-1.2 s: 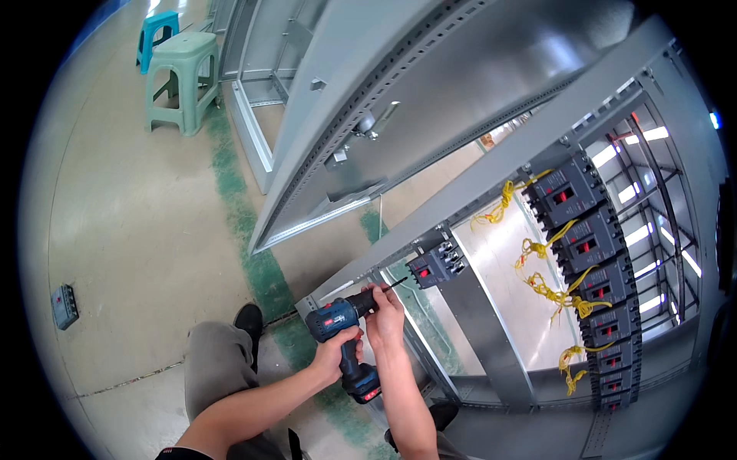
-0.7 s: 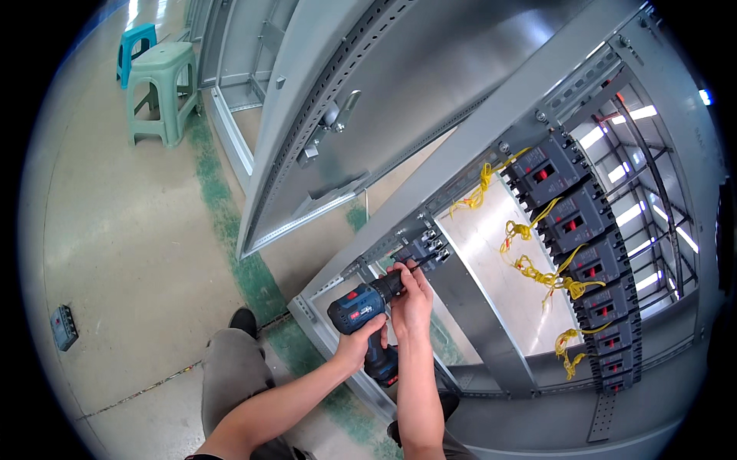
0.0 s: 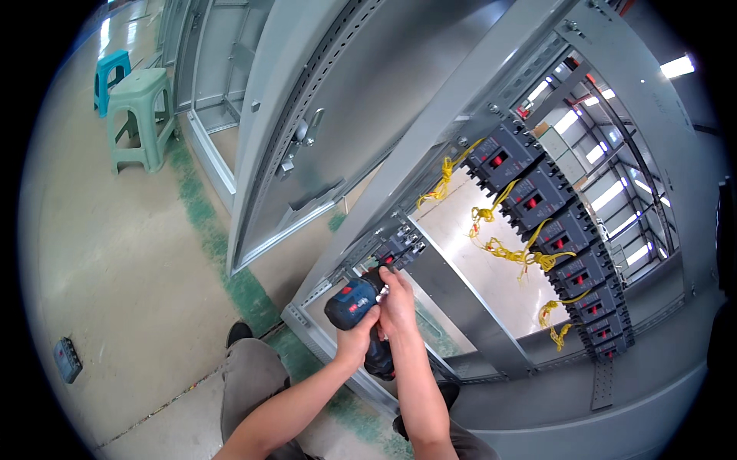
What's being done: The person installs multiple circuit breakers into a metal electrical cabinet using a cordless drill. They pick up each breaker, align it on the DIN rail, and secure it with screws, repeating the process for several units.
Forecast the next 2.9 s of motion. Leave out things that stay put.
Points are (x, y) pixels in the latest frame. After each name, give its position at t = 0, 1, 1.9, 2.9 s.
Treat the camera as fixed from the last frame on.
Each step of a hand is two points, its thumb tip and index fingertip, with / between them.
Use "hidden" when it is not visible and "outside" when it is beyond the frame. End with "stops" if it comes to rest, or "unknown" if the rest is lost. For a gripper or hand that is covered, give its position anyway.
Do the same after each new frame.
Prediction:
blue and black cordless drill: (359, 310) (331, 359) (332, 380) (189, 320)
left hand: (374, 304)/(373, 304) (345, 366)/(339, 369) (345, 391)/(334, 385) (172, 456)/(157, 445)
right hand: (384, 265)/(376, 264) (578, 426)/(579, 436) (438, 370)/(441, 342) (205, 330)/(196, 297)

